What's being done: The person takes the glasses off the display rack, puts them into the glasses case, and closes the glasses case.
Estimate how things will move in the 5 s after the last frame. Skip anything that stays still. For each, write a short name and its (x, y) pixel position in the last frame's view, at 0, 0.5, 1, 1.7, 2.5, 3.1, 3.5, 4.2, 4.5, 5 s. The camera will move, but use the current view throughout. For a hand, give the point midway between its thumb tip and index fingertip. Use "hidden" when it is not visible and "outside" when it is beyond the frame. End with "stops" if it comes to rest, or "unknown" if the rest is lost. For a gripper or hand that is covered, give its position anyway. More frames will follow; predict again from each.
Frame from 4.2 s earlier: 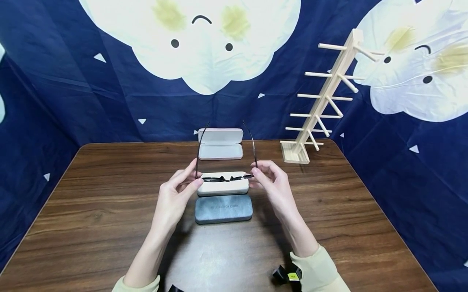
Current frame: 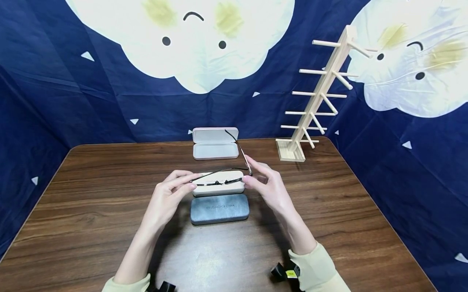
black sunglasses: (222, 182) (221, 182) (221, 182) (221, 184) (221, 186) (222, 164) (217, 155) (216, 147) stops
left hand: (191, 179) (190, 179) (189, 180) (189, 182) (189, 180) (191, 156) (189, 147) (188, 142) stops
right hand: (238, 167) (236, 169) (235, 173) (235, 177) (234, 179) (236, 157) (232, 148) (228, 141) stops

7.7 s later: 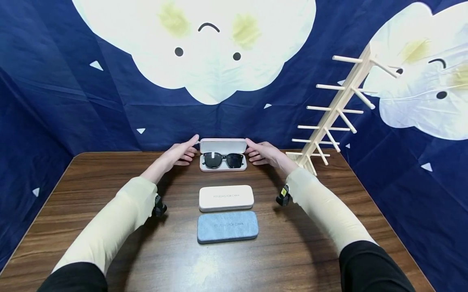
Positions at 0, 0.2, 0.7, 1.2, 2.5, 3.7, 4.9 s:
left hand: (191, 145) (192, 144) (196, 145) (198, 147) (198, 150) (199, 153) (198, 154)
right hand: (240, 146) (240, 145) (237, 145) (235, 146) (236, 150) (236, 152) (236, 156)

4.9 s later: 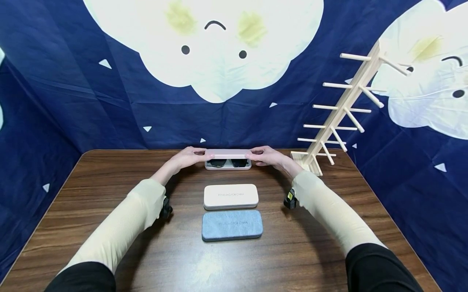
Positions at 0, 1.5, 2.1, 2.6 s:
pink glasses case: (228, 159) (227, 160) (229, 165) (229, 169)
left hand: (203, 153) (203, 160) (203, 166) (203, 169)
right hand: (240, 154) (238, 163) (240, 168) (239, 172)

